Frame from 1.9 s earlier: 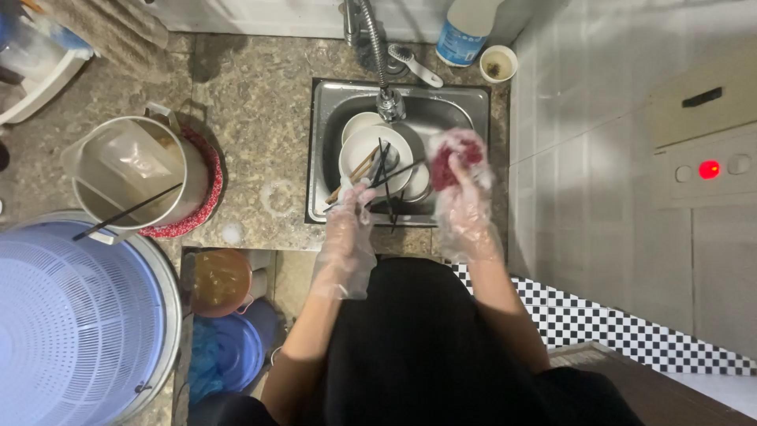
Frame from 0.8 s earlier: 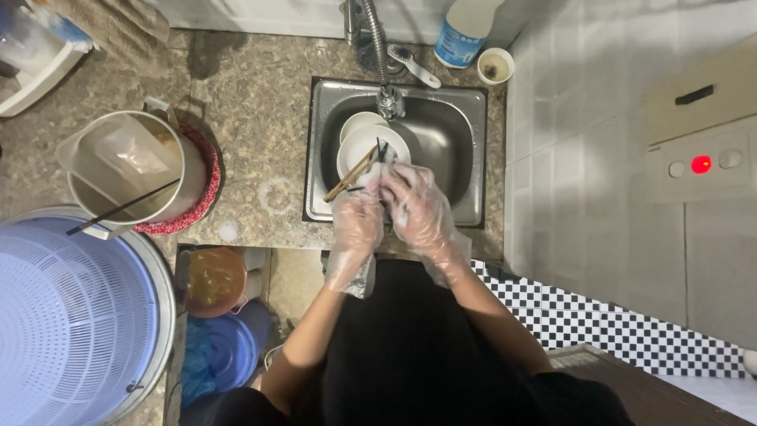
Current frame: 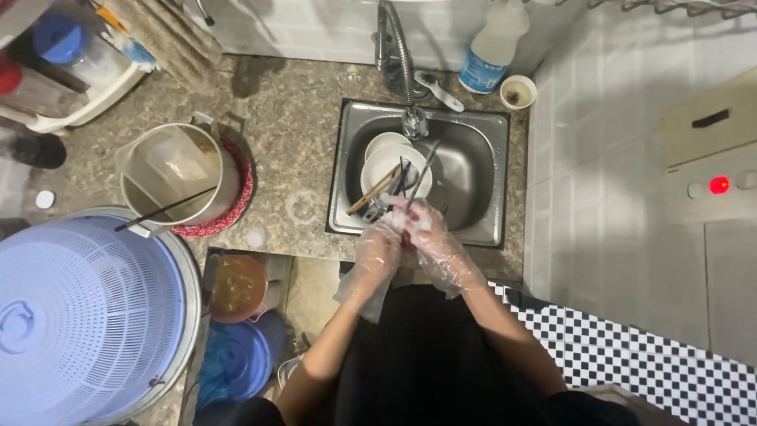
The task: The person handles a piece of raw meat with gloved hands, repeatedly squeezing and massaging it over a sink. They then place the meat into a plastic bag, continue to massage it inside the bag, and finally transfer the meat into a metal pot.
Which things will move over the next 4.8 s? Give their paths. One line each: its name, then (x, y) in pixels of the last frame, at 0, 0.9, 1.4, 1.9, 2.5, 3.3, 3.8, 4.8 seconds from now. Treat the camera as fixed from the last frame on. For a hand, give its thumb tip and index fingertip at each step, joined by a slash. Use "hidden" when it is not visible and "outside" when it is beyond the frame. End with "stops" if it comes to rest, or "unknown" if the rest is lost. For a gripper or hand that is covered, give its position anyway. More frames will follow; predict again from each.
red soapy sponge: (408, 225) (454, 200) (467, 185) (457, 190) (540, 192) (430, 194) (340, 194) (222, 207)
black chopstick: (418, 183) (433, 203) (426, 218) (418, 213) (393, 220) (359, 195) hidden hidden
left hand: (395, 234)/(395, 236) (395, 253)/(398, 245) (388, 251)/(385, 257) (388, 240)/(399, 242) (337, 250)/(349, 249) (330, 214)/(334, 228) (328, 194)/(326, 197) (162, 222)/(165, 210)
right hand: (401, 218)/(398, 197) (466, 183)/(467, 166) (464, 178)/(478, 155) (454, 176)/(445, 174) (543, 163)/(518, 174) (407, 191)/(411, 172) (335, 215)/(329, 198) (216, 212)/(219, 194)

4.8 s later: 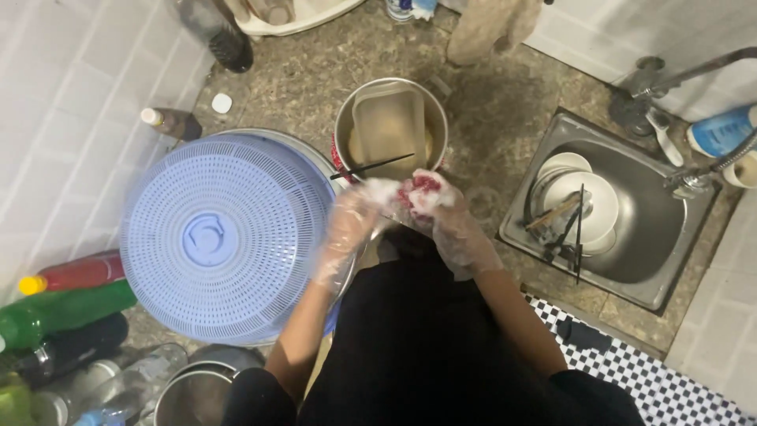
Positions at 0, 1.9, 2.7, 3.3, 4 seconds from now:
red soapy sponge: (420, 192) (540, 238) (651, 283) (654, 280) (728, 287)
black chopstick: (371, 166) (547, 229) (622, 251) (657, 262) (650, 294)
left hand: (387, 198)/(392, 187) (465, 244)/(475, 238) (537, 263)/(551, 266) (578, 290)/(565, 296) (601, 307)/(596, 313)
right hand: (417, 197)/(417, 174) (534, 245)/(534, 220) (626, 291)/(651, 265) (626, 292)/(637, 267) (683, 286)/(711, 271)

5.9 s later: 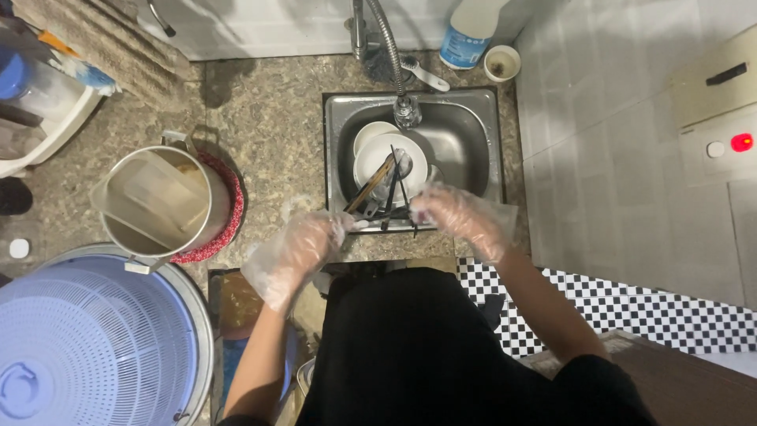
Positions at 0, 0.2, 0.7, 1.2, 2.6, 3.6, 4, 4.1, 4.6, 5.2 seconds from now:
red soapy sponge: (423, 211) (419, 233) (406, 243) (399, 208) (400, 206) (454, 182) (420, 186) (438, 170) (397, 177) (380, 165)
black chopstick: (388, 217) (389, 231) (391, 235) (384, 194) (419, 172) (395, 186) (413, 189) (393, 199) (391, 187) (376, 183)
left hand: (305, 214)/(351, 217) (306, 209)/(356, 220) (349, 225)/(352, 211) (388, 196)/(387, 195) (391, 230)/(399, 238) (360, 187)/(375, 186) (382, 205)/(386, 195) (371, 209)/(377, 200) (354, 221)/(356, 215) (361, 219)/(379, 220)
right hand: (440, 219)/(418, 208) (413, 245)/(417, 244) (398, 246)/(405, 247) (392, 205)/(385, 203) (398, 189)/(392, 187) (476, 178)/(458, 164) (414, 193)/(408, 178) (424, 180)/(419, 169) (392, 174)/(382, 170) (352, 186)/(364, 156)

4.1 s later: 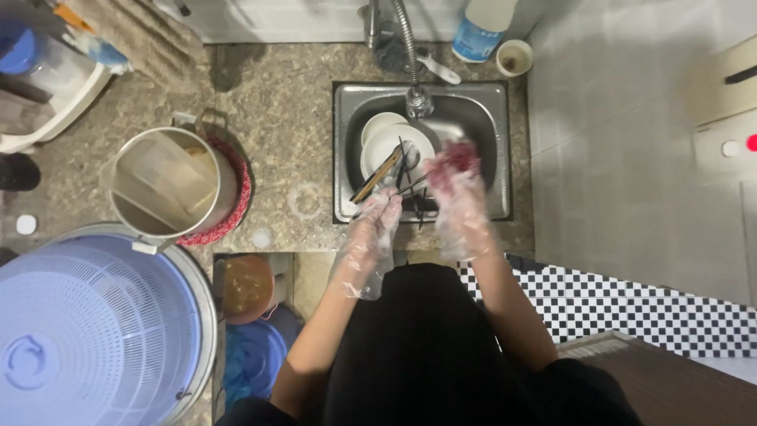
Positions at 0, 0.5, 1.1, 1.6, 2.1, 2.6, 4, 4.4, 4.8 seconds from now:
red soapy sponge: (452, 163) (410, 169) (396, 153) (376, 182) (416, 164) (460, 163) (358, 188) (420, 150) (393, 182)
black chopstick: (405, 191) (403, 179) (390, 173) (397, 150) (408, 175) (357, 189) (373, 165) (398, 189) (405, 170)
left hand: (382, 200)/(388, 191) (364, 211)/(367, 205) (371, 209)/(389, 212) (365, 214)/(367, 216) (359, 221)/(368, 217) (311, 229)/(326, 237) (356, 216)/(361, 223) (360, 234)/(372, 238) (378, 220)/(387, 228)
right hand: (437, 173)/(433, 162) (405, 165)/(395, 161) (366, 173)/(380, 144) (368, 181)/(364, 175) (413, 162)/(416, 153) (448, 168)/(459, 145) (354, 197)/(342, 173) (414, 135)/(426, 135) (390, 173)/(392, 167)

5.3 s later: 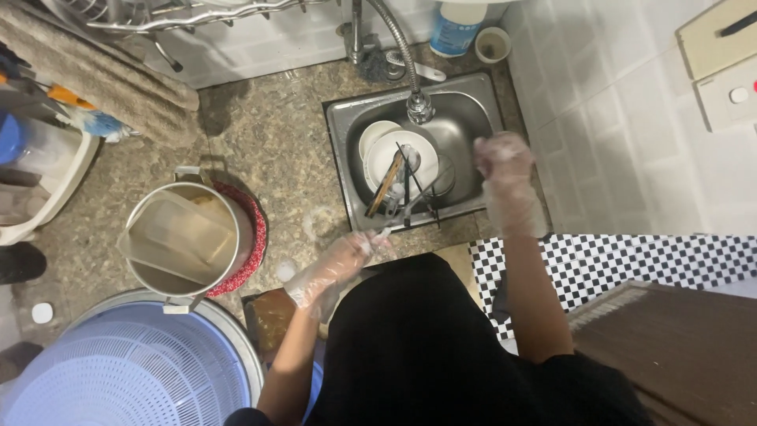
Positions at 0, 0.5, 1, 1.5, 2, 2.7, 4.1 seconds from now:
red soapy sponge: (497, 154) (444, 171) (414, 202) (406, 187) (393, 227) (396, 218) (444, 171)
black chopstick: (414, 201) (412, 196) (423, 170) (412, 166) (365, 208) (342, 207) (411, 202)
left hand: (379, 239)/(389, 248) (385, 233)/(401, 238) (402, 235)/(409, 243) (389, 227)/(387, 237) (349, 180)/(362, 200) (325, 185)/(334, 192) (387, 231)/(392, 235)
right hand: (481, 143)/(485, 152) (429, 174)/(429, 187) (419, 189)/(402, 185) (394, 193)/(391, 174) (379, 232)/(375, 230) (387, 212)/(377, 221) (437, 161)/(436, 146)

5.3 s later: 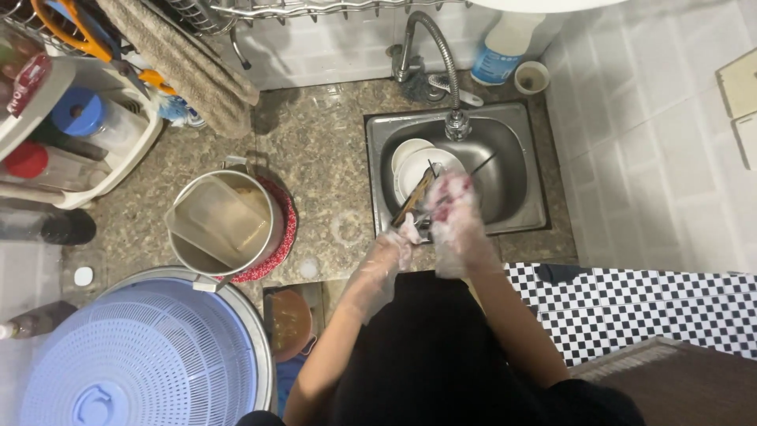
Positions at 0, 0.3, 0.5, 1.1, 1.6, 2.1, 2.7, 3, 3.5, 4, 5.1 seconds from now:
red soapy sponge: (448, 194) (426, 207) (422, 221) (441, 227) (470, 215) (496, 198) (528, 195) (517, 197) (481, 189) (479, 189) (489, 184)
black chopstick: (452, 189) (458, 160) (410, 211) (404, 181) (406, 207) (442, 215) (422, 195) (426, 194) hidden hidden (427, 180)
left hand: (409, 236)/(416, 246) (409, 232)/(408, 237) (407, 203)/(414, 206) (423, 186)/(432, 192) (408, 196)/(419, 209) (408, 204)/(420, 208) (422, 193)/(424, 201) (422, 192)/(420, 203) (456, 203)/(452, 203) (452, 206)/(451, 210) (419, 173)/(432, 193)
right hand: (451, 182)/(440, 185) (421, 212)/(415, 194) (414, 226)/(409, 216) (434, 228)/(433, 226) (465, 227)/(453, 209) (490, 196)/(485, 179) (545, 179)/(531, 172) (533, 184)/(513, 170) (471, 207)/(477, 172) (469, 198)/(474, 172) (494, 183)/(476, 171)

